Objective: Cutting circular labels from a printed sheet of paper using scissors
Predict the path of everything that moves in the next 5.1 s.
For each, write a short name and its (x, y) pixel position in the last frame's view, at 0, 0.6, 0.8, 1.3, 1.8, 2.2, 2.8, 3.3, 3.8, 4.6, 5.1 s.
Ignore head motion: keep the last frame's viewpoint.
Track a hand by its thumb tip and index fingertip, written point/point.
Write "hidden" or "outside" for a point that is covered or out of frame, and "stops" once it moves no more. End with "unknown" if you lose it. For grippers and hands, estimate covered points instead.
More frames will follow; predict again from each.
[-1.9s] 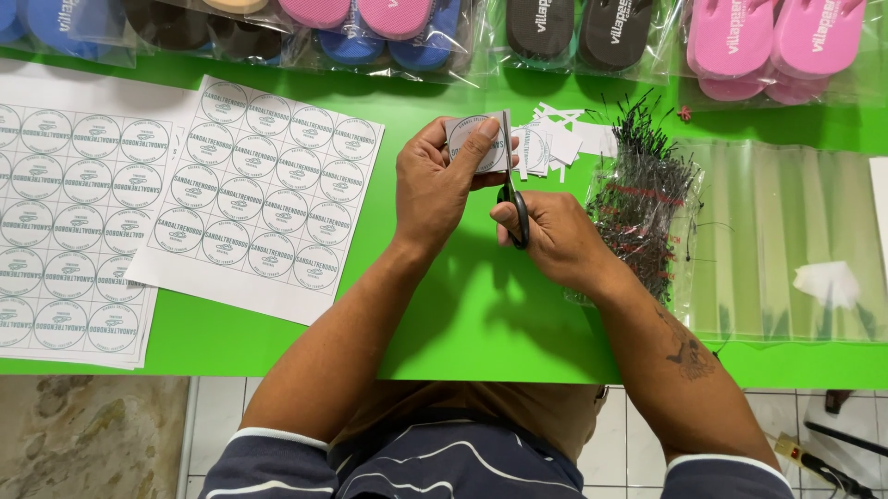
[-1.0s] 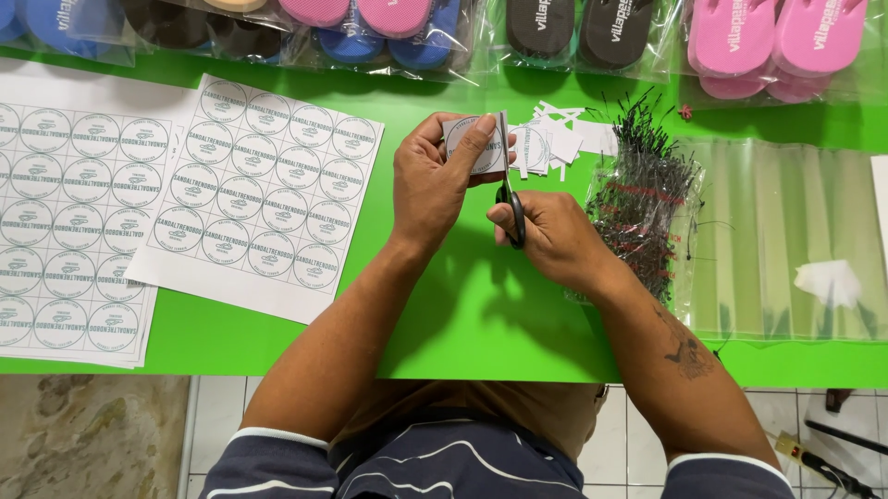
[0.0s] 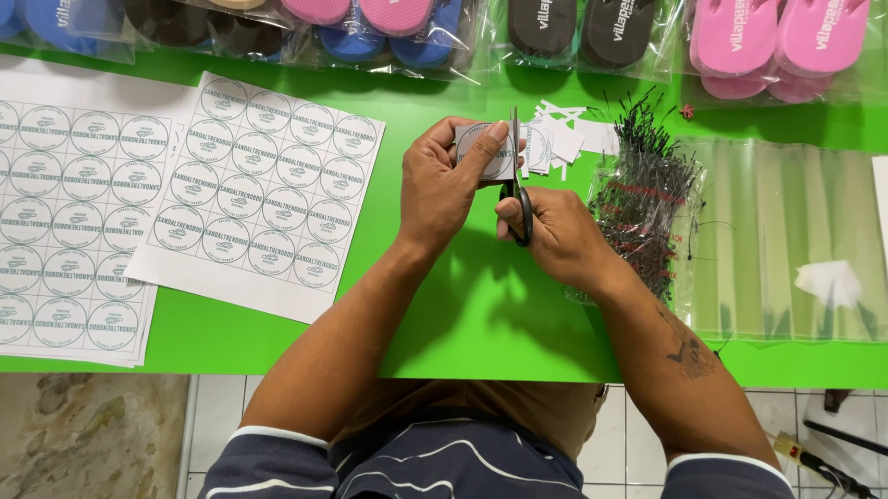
black-handled scissors: (516, 187) (515, 186) (515, 186) (512, 185) (586, 147) (622, 137) (611, 130) (600, 133) (575, 135) (584, 149) (585, 150)
small square paper label with round logo: (486, 151) (484, 151) (484, 151) (481, 150) (491, 144) (528, 141) (540, 133) (538, 137) (531, 139) stops
printed sheet of circular labels: (258, 195) (258, 195) (258, 195) (258, 195) (258, 195) (258, 195) (258, 195) (258, 195) (258, 195) (282, 216) (331, 236)
left hand: (511, 122)/(505, 131) (510, 123)/(503, 131) (511, 121)/(503, 129) (506, 120)/(499, 127) (499, 127)/(501, 123) (506, 124)/(503, 111) (530, 180)/(544, 149) (537, 196)/(534, 164) (535, 204)/(525, 175) (499, 228)/(423, 161) (345, 170)/(264, 125)
right hand: (500, 195)/(504, 235) (497, 193)/(504, 234) (496, 192)/(503, 235) (493, 190)/(499, 237) (524, 171)/(540, 160) (554, 147)/(587, 132) (560, 141)/(594, 126) (552, 145)/(585, 129) (524, 156)/(559, 135) (532, 162)/(570, 135) (531, 160)/(571, 132)

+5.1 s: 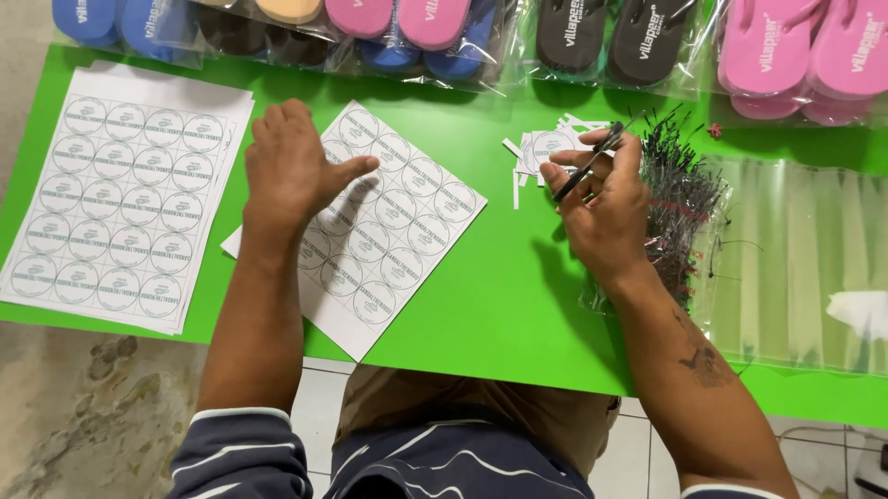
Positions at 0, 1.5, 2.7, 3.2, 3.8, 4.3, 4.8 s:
black-handled scissors: (595, 157) (735, 134) (595, 148) (533, 196) (535, 187) stops
printed sheet of circular labels: (355, 230) (581, 84) (435, 37) (425, 38) (435, 46) stops
left hand: (371, 169)/(304, 125) (411, 145)/(467, 129) (501, 138)/(501, 140) (494, 131)/(497, 140) (510, 141)/(513, 145) (514, 145)/(517, 147) (513, 149)/(515, 142)
right hand: (543, 164)/(583, 140) (683, 121)/(732, 127) (542, 169)/(554, 172) (520, 213)/(534, 256) (518, 197)/(518, 238) (522, 202)/(529, 244) (519, 199)/(525, 245)

